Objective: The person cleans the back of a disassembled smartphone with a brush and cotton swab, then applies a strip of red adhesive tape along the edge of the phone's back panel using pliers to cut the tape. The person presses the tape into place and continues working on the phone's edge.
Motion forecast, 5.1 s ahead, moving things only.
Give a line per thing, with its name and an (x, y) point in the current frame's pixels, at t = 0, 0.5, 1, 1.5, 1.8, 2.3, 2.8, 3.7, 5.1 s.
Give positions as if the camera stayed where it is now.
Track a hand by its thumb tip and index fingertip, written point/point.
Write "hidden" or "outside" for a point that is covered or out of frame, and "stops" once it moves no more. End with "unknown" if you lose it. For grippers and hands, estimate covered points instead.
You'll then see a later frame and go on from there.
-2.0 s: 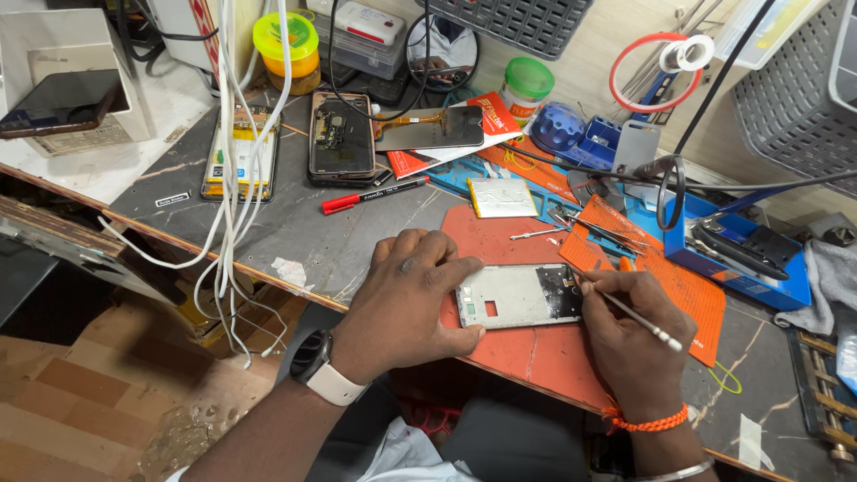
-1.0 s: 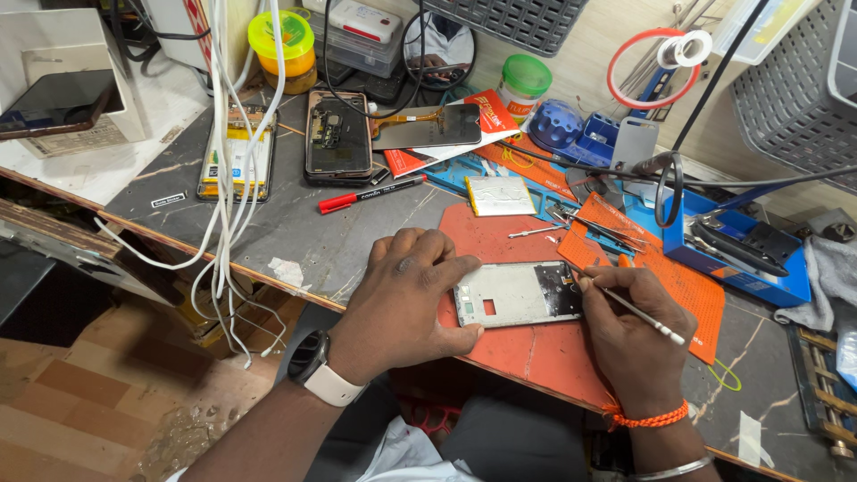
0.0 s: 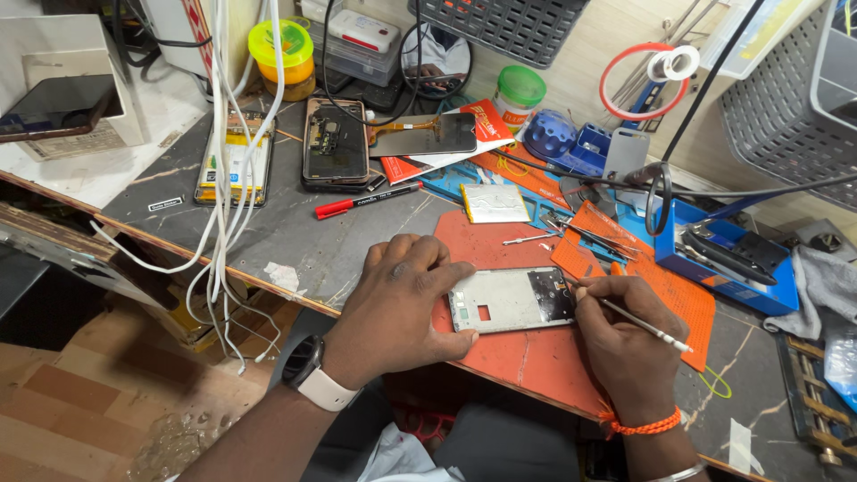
thin silver metal scraping tool: (629, 316) (626, 301) (572, 286) (621, 260) (591, 285) (578, 288) (728, 338) (715, 330) (652, 328)
orange and blue toothbrush: hidden hidden (645, 355) (645, 355) (645, 355) (645, 355) (645, 355) (645, 355) (624, 338)
right hand: (583, 289)/(589, 288) (576, 279)/(587, 269) (564, 270)/(552, 258) (593, 247)/(589, 242) (564, 269)/(568, 261) (561, 265)/(558, 253) (689, 313)/(689, 304) (696, 350)/(717, 364) (613, 354)/(607, 314)

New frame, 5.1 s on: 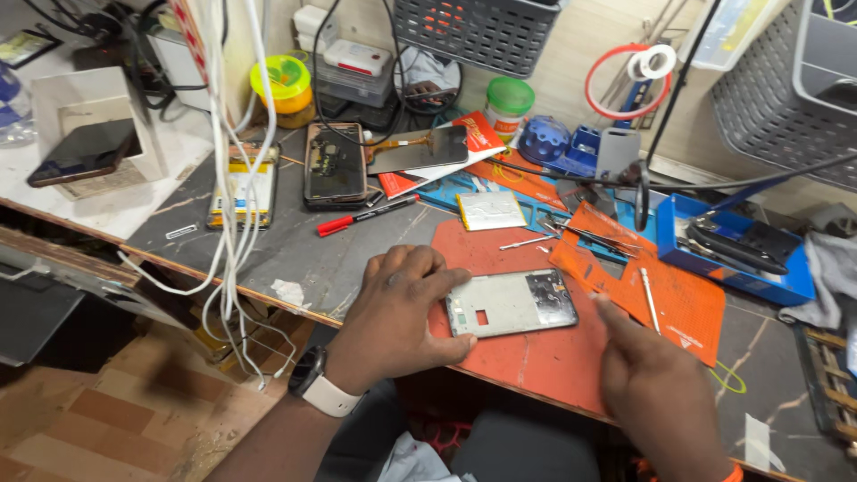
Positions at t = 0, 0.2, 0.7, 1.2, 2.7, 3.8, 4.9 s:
orange and blue toothbrush: (620, 335) (609, 341) (603, 321) (514, 334) (559, 372) (497, 387) (614, 372)
left hand: (464, 345)/(463, 280) (463, 350)/(462, 285) (459, 342)/(456, 266) (468, 349)/(438, 219) (440, 332)/(465, 287) (445, 320)/(470, 283) (447, 319)/(467, 284)
right hand: (619, 354)/(612, 314) (611, 357)/(595, 309) (611, 345)/(606, 306) (517, 357)/(508, 307) (568, 405)/(555, 361) (535, 429)/(521, 377) (600, 396)/(591, 338)

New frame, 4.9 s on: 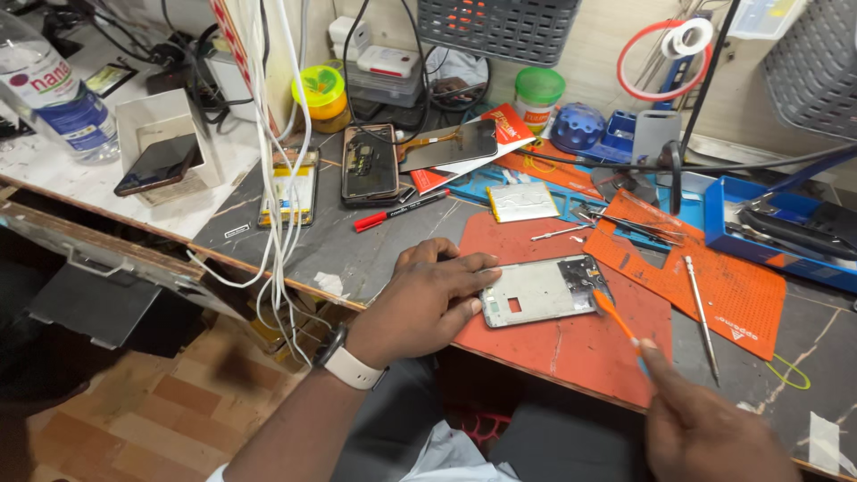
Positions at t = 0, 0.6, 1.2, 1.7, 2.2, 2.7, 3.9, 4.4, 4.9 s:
disassembled smartphone frame, silver and black: (542, 291) (544, 291) (543, 290) (541, 291) (542, 289) (543, 290) (535, 289) (517, 288) (515, 287)
orange and blue toothbrush: (644, 357) (634, 358) (642, 360) (694, 338) (667, 350) (667, 348) (742, 314) (738, 305) (738, 305)
left hand: (474, 310)/(493, 275) (474, 311)/(496, 274) (475, 309)/(496, 276) (492, 343)/(492, 275) (495, 336)/(493, 275) (494, 339)/(493, 275) (487, 335)/(485, 270) (477, 333)/(471, 239) (479, 331)/(470, 240)
right hand: (636, 386)/(625, 327) (643, 405)/(632, 349) (656, 410)/(643, 355) (701, 387)/(700, 346) (680, 395)/(676, 350) (683, 386)/(667, 332) (744, 341)/(785, 322) (716, 361)/(726, 334) (716, 365)/(726, 340)

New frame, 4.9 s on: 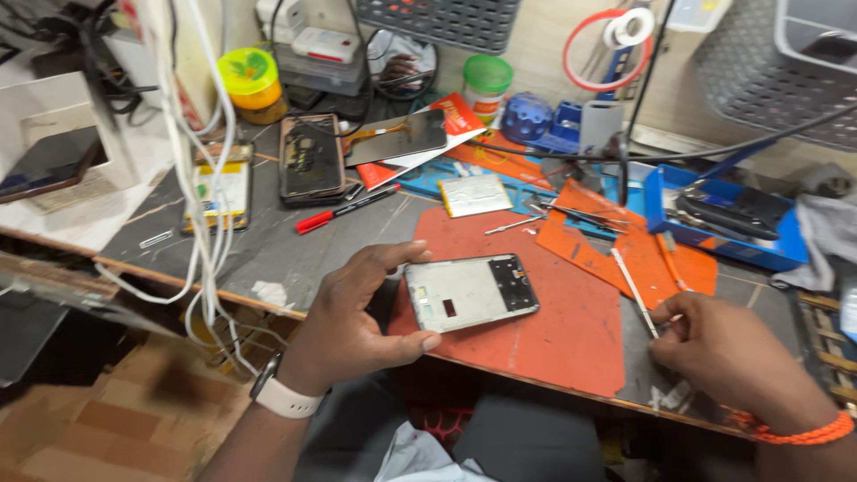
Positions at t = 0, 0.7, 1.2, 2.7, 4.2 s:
thin silver metal scraping tool: (639, 303) (623, 346) (614, 343) (598, 343) (611, 343)
left hand: (435, 340)/(423, 243) (435, 344)/(430, 294) (431, 346)/(428, 296) (485, 371)/(444, 247) (476, 350)/(455, 296)
right hand: (664, 351)/(673, 325) (569, 317)/(574, 311) (559, 317)/(567, 310) (547, 305)/(545, 298) (554, 315)/(560, 311)

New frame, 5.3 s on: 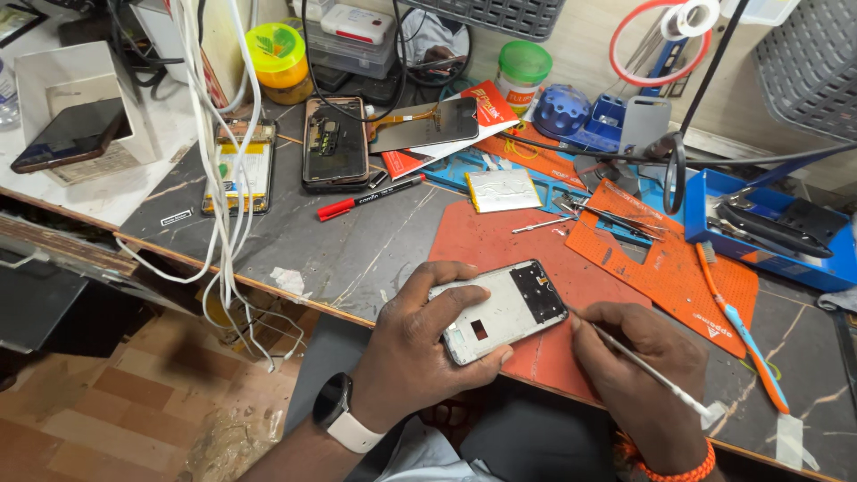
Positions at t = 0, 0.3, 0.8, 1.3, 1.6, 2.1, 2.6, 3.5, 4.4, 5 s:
thin silver metal scraping tool: (640, 363) (634, 361) (657, 359) (656, 354) (652, 351) (657, 355) (654, 351) (644, 353) stops

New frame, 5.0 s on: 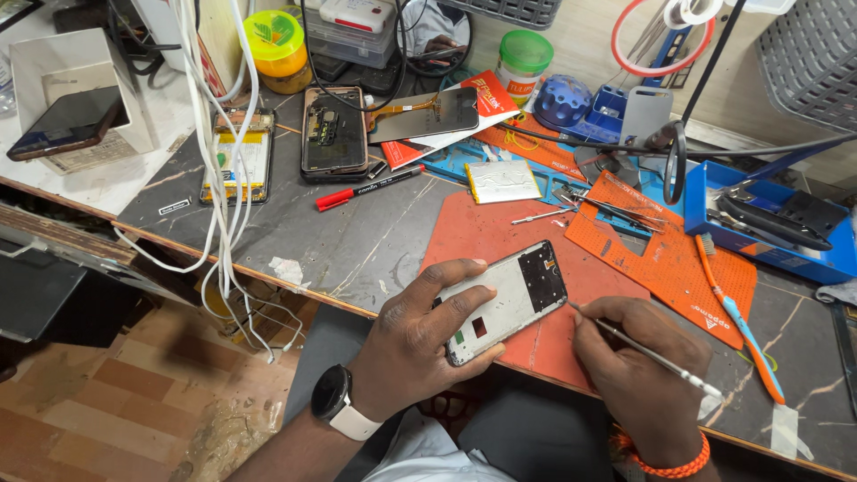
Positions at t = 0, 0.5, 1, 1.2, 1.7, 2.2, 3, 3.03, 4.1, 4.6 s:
disassembled smartphone frame, silver and black: (501, 303) (502, 304) (500, 303) (500, 302) (501, 303) (502, 303) (500, 303) (500, 303) (517, 290) (520, 298)
thin silver metal scraping tool: (644, 349) (650, 355) (642, 349) (651, 348) (650, 348) (640, 350) (647, 350) (647, 350) (685, 284) (744, 342)
left hand: (496, 354)/(488, 293) (498, 354)/(489, 293) (498, 355)/(487, 294) (498, 355)/(487, 292) (497, 355)/(487, 291) (498, 354)/(488, 293) (496, 354)/(487, 293) (496, 354)/(487, 290) (495, 346)/(489, 248) (497, 194)/(486, 182)
right hand: (583, 319)/(589, 314) (588, 310)/(596, 304) (588, 310)/(595, 306) (588, 319)/(593, 311) (585, 314)/(593, 310) (582, 311)/(590, 307) (587, 318)/(591, 312) (588, 317)/(593, 312) (651, 323)/(669, 322) (792, 71)/(815, 59)

